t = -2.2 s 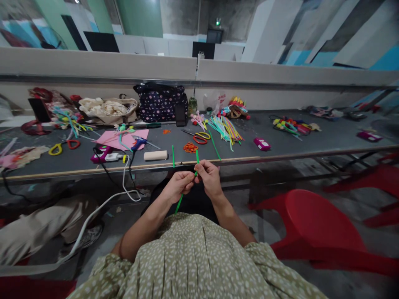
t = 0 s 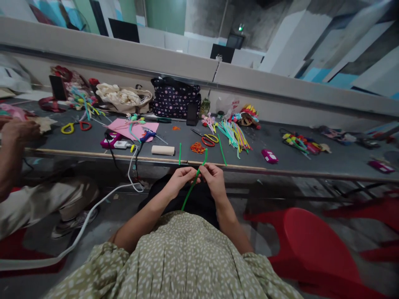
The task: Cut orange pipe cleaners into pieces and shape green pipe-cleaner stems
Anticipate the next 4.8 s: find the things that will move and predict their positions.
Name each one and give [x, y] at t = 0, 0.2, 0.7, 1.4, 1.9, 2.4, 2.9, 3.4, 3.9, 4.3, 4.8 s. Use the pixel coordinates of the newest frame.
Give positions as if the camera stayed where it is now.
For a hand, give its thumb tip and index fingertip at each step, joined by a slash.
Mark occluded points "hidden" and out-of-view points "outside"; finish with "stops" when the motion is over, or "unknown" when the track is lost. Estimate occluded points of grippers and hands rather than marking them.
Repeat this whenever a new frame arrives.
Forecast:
long green pipe cleaner: [195, 179] [194, 178] [192, 181] [191, 181] [198, 177] [187, 183] [186, 181] [183, 184] stops
left hand: [198, 171]/[199, 178] [198, 172]/[196, 177] [198, 175]/[197, 178] [197, 176]/[196, 179] [193, 186]/[192, 190] [187, 175]/[186, 180] [190, 177]/[188, 181] [188, 180]/[186, 184] [188, 181]/[186, 185] [189, 179]/[186, 183] [191, 179]/[188, 183]
right hand: [201, 166]/[201, 172] [206, 164]/[201, 169] [200, 169]/[199, 172] [201, 167]/[200, 173] [205, 166]/[206, 172] [194, 171]/[197, 177] [197, 169]/[193, 177] [195, 174]/[192, 181] [196, 175]/[194, 180] [194, 176]/[193, 177] [195, 172]/[194, 178]

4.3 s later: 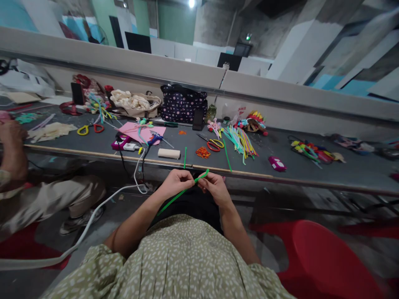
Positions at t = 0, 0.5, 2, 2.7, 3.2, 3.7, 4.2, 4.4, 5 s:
long green pipe cleaner: [188, 187] [190, 188] [190, 190] [189, 187] [196, 181] [199, 182] [197, 181] [191, 181] [186, 196]

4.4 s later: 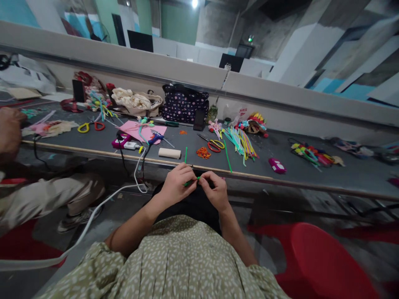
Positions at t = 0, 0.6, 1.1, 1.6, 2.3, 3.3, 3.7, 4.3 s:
long green pipe cleaner: [191, 182] [187, 197] [187, 195] [199, 181] [200, 180] [186, 194] [187, 190] [198, 172]
left hand: [196, 181]/[196, 184] [196, 181]/[197, 189] [197, 189]/[194, 190] [199, 183]/[196, 186] [201, 182]/[197, 186] [199, 185]/[197, 185] [200, 182]/[196, 184] [200, 175]/[197, 181]

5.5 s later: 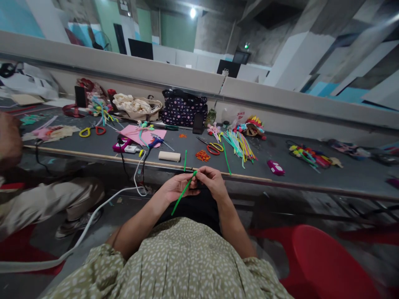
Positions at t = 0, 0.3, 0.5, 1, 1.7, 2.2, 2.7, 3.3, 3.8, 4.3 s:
long green pipe cleaner: [186, 189] [186, 191] [185, 191] [185, 190] [196, 171] [196, 173] [186, 191] [184, 191] [185, 191] [197, 171]

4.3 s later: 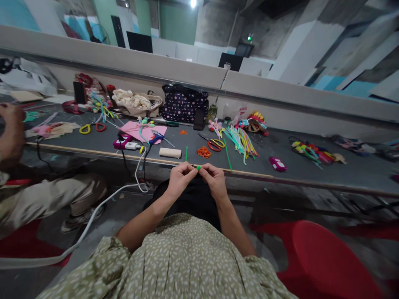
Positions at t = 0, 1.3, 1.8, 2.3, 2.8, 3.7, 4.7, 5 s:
long green pipe cleaner: [198, 168] [192, 189] [186, 187] [187, 187] [186, 183] [199, 168] [196, 177] [196, 169]
left hand: [198, 170]/[195, 175] [198, 173]/[199, 176] [196, 172]/[196, 175] [197, 172]/[196, 174] [197, 169]/[195, 171] [199, 171]/[198, 174] [197, 170]/[196, 166] [196, 172]/[194, 170]
right hand: [200, 170]/[198, 171] [201, 169]/[200, 172] [201, 170]/[200, 171] [201, 170]/[200, 172] [200, 169]/[199, 170] [202, 168]/[201, 170] [207, 164]/[204, 161] [197, 175]/[196, 174]

